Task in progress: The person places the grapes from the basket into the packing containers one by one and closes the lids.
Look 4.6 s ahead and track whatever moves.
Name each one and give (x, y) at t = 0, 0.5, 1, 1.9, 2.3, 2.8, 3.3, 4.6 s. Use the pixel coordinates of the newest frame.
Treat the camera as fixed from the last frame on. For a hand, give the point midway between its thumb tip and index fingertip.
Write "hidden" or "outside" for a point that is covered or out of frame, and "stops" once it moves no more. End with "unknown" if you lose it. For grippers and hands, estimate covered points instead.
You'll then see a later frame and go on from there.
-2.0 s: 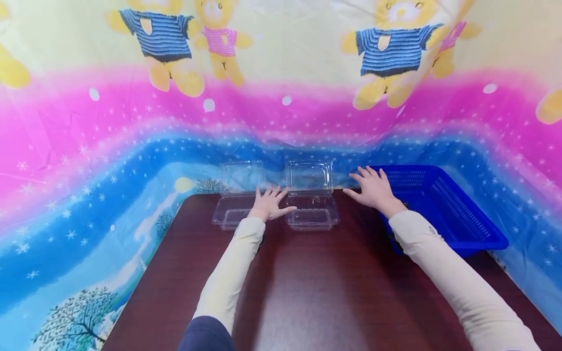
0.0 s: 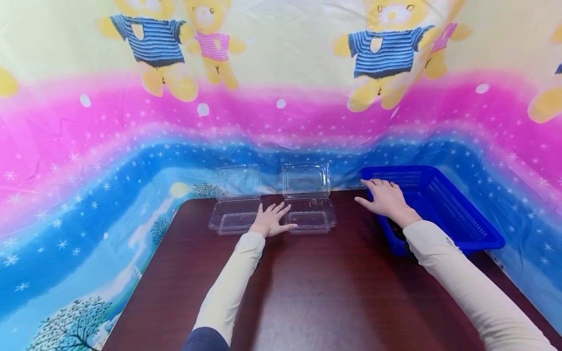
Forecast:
right hand: (361, 190) (370, 191) (377, 192) (386, 197) (388, 200) stops

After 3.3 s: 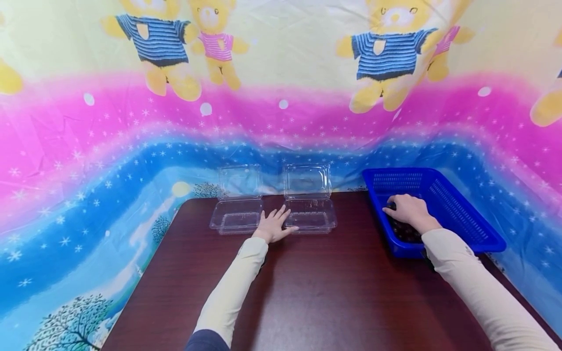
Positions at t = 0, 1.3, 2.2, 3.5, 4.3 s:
bunch of black grapes: (399, 218) (397, 217) (395, 212) (393, 206) (391, 199)
right hand: (389, 207) (391, 204) (391, 197) (390, 185) (388, 179)

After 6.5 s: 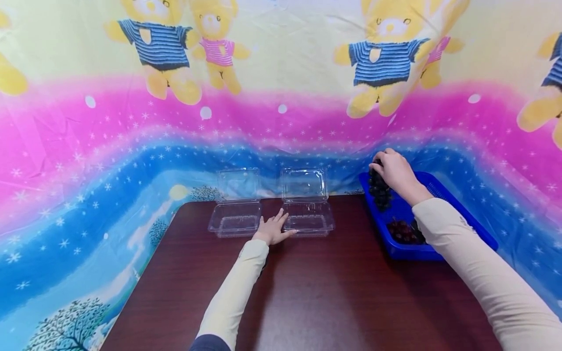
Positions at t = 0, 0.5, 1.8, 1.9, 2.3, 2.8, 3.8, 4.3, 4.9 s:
bunch of black grapes: (379, 187) (375, 183) (362, 186) (360, 185) (355, 187) (349, 189) (338, 190) (334, 192) (329, 196)
right hand: (377, 164) (373, 161) (359, 165) (358, 165) (352, 165) (346, 167) (333, 170) (329, 172) (324, 177)

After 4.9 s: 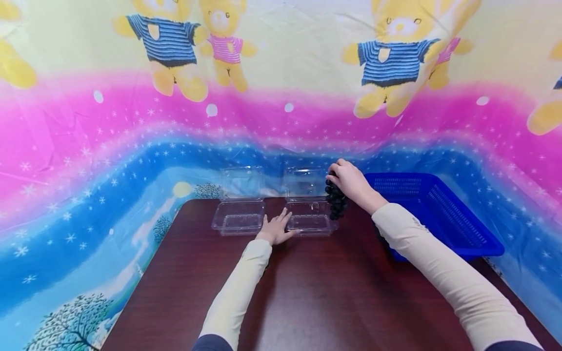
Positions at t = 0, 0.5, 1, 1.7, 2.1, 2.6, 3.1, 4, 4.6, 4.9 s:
bunch of black grapes: (335, 196) (331, 199) (325, 201) (323, 207) (323, 210) (325, 212) (323, 214) (322, 215) (316, 215) (314, 216)
right hand: (331, 177) (327, 179) (320, 181) (318, 187) (318, 192) (321, 197) (319, 197) (315, 198) (311, 208) (311, 210)

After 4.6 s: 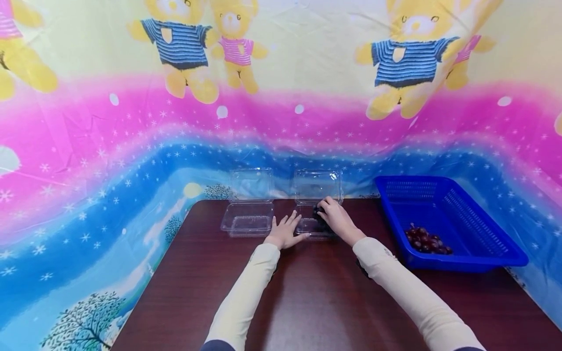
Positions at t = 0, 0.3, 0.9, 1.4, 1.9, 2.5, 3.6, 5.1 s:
right hand: (321, 211) (321, 213) (315, 218) (313, 221) stops

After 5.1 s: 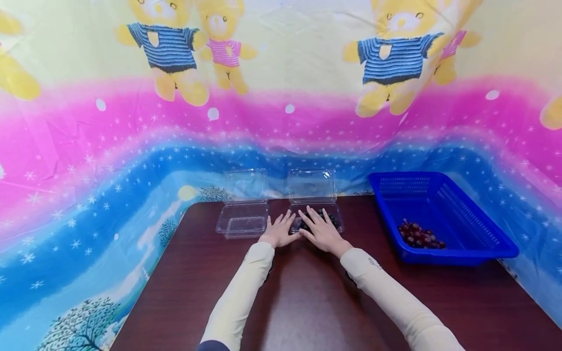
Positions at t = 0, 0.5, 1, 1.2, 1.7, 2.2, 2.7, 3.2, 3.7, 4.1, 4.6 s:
right hand: (303, 222) (305, 220) (313, 218) (315, 216) (322, 215) (331, 212) (338, 208) stops

